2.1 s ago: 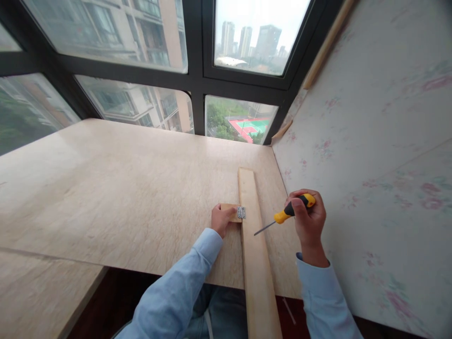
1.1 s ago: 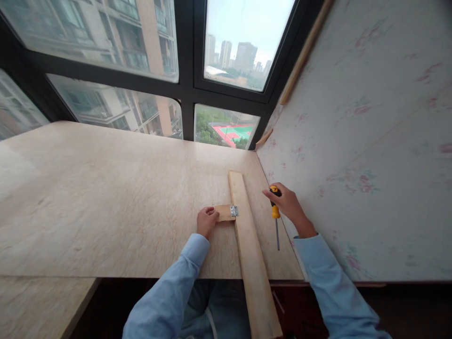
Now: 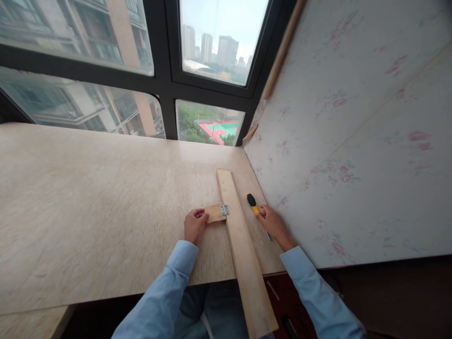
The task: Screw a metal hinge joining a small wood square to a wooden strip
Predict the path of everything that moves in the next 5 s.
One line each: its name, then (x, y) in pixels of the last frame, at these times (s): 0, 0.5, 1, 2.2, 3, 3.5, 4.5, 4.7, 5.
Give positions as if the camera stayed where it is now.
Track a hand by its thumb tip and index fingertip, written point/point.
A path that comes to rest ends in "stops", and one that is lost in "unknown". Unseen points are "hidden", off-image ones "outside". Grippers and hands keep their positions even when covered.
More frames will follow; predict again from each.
long wooden strip: (240, 241) (240, 241) (240, 241) (240, 243) (239, 245) (235, 245) (234, 248) stops
small wood square with metal hinge: (215, 213) (215, 213) (215, 212) (236, 211) (233, 210) (233, 213) (228, 212) (217, 210) (206, 215)
left hand: (208, 215)/(206, 211) (209, 215)/(206, 211) (209, 212)/(206, 209) (236, 221)/(238, 204) (240, 228)/(234, 222) (236, 230)/(233, 220) (235, 232)/(232, 226) (235, 232)/(233, 227) (234, 233)/(232, 230)
right hand: (257, 212)/(259, 206) (258, 215)/(257, 210) (233, 232)/(241, 216) (236, 234)/(244, 213) (237, 231)/(244, 216) (245, 216)/(246, 208) (229, 226)/(231, 195) (208, 226)/(208, 190) (200, 230)/(198, 197)

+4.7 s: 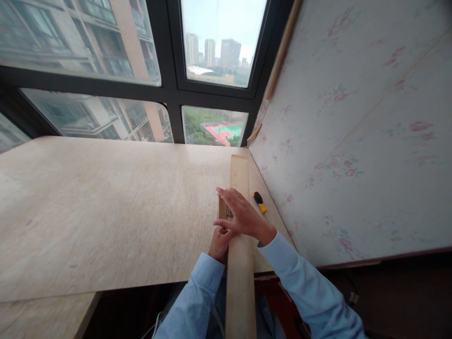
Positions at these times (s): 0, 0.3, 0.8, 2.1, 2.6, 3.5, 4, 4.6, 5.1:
yellow and black screwdriver: (262, 206) (262, 206) (262, 206) (262, 206) (262, 206) (262, 206) (262, 206) (263, 207) (277, 205)
long wooden strip: (241, 245) (241, 246) (240, 244) (242, 250) (242, 247) (256, 244) (252, 242) (255, 240) (263, 233)
small wood square with metal hinge: (222, 207) (213, 213) (217, 212) (240, 211) (243, 213) (229, 212) (225, 211) (225, 210) (236, 204)
left hand: (240, 229)/(239, 225) (240, 229)/(238, 227) (239, 228)/(237, 222) (246, 226)/(246, 212) (248, 229)/(248, 206) (229, 221)/(221, 214) (247, 229)/(243, 224) (249, 226)/(246, 220) (260, 220)/(256, 216)
right hand: (214, 222)/(214, 189) (207, 227)/(205, 196) (248, 206)/(251, 200) (247, 234)/(243, 234) (247, 237)/(242, 235) (263, 233)/(256, 231) (257, 227)/(251, 227) (267, 216)/(266, 215) (279, 214)/(275, 215)

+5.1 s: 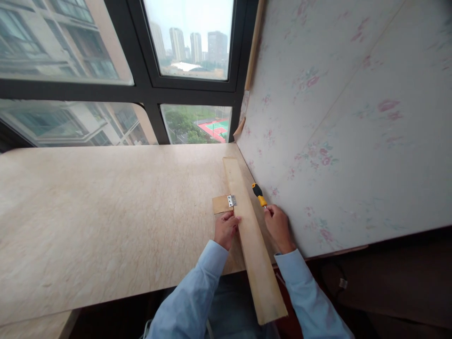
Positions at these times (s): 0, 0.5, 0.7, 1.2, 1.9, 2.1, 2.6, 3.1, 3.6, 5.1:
yellow and black screwdriver: (262, 201) (264, 203) (263, 204) (263, 204) (232, 210) (221, 214) (220, 211) (216, 214) stops
long wooden strip: (249, 231) (258, 234) (260, 234) (261, 233) (261, 226) stops
small wood square with metal hinge: (221, 203) (231, 205) (231, 206) (234, 203) stops
left hand: (244, 218)/(241, 214) (252, 218)/(250, 214) (254, 218)/(251, 214) (252, 215)/(255, 215) (236, 209)/(234, 211) (226, 211)/(224, 214) (223, 213)/(219, 211) (205, 211)/(204, 214) (165, 239)/(164, 247) (170, 239)/(167, 248)
right hand: (266, 210)/(263, 211) (269, 213)/(264, 215) (271, 216)/(266, 217) (270, 215)/(265, 215) (240, 223)/(234, 219) (229, 232)/(223, 226) (237, 254)/(231, 247) (201, 266)/(196, 266) (189, 243)/(188, 243) (202, 236)/(200, 238)

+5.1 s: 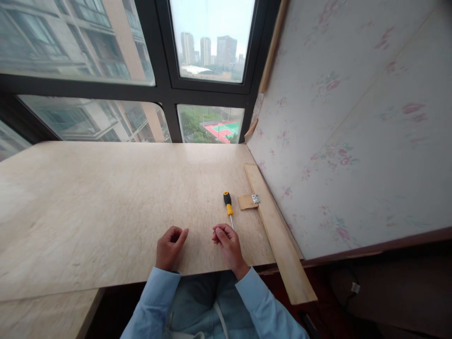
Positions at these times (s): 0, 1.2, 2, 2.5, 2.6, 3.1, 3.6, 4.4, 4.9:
yellow and black screwdriver: (229, 208) (229, 208) (229, 208) (229, 208) (228, 210) (220, 210) (175, 229) (161, 211) (231, 215)
left hand: (187, 230)/(182, 238) (187, 230)/(182, 239) (186, 229)/(182, 238) (186, 230)/(182, 239) (186, 230)/(182, 239) (185, 229)/(182, 239) (182, 223)/(190, 231) (170, 202)/(171, 211) (236, 206)/(238, 211)
right hand: (217, 228)/(214, 230) (217, 229)/(214, 231) (232, 224)/(230, 221) (229, 222)/(234, 216) (229, 220)/(234, 216) (221, 210)/(222, 215) (179, 234)/(182, 236) (225, 249)/(221, 247) unknown

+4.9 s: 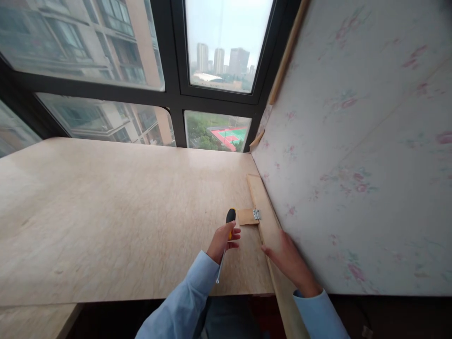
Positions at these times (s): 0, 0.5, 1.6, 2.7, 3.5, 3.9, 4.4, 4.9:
yellow and black screwdriver: (229, 233) (219, 238) (156, 229) (156, 232) (194, 229) (208, 202) (207, 172) (194, 166)
long wooden strip: (270, 241) (269, 239) (218, 239) (219, 234) stops
small wood square with metal hinge: (246, 217) (244, 216) (189, 216) (185, 216) (185, 216) (185, 216) (191, 218) (187, 217)
left hand: (235, 222)/(237, 228) (226, 232)/(229, 236) (175, 221)/(173, 223) (169, 218)/(172, 223) (189, 224)/(213, 223) (187, 209)/(190, 214) (199, 230)/(199, 207) (193, 212)/(193, 203)

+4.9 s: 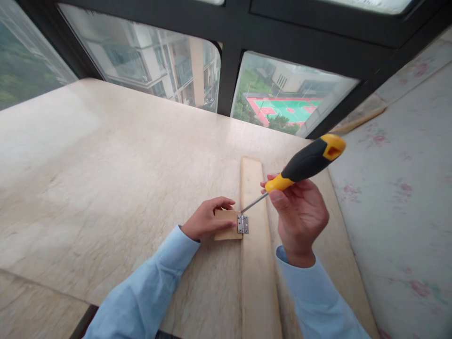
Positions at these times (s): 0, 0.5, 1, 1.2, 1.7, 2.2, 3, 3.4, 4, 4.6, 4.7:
yellow and black screwdriver: (290, 176) (281, 185) (274, 187) (269, 190) (268, 193) (274, 195) (271, 194) (269, 197) (297, 193) (257, 213) (254, 214)
right hand: (271, 193)/(286, 176) (267, 199)/(278, 183) (263, 199)/(268, 186) (259, 201)/(264, 189) (259, 206)/(261, 194) (259, 208)/(264, 195) (262, 201)/(275, 170) (259, 204)/(266, 182) (288, 200)/(312, 159) (241, 215)/(252, 215) (240, 217)/(249, 215)

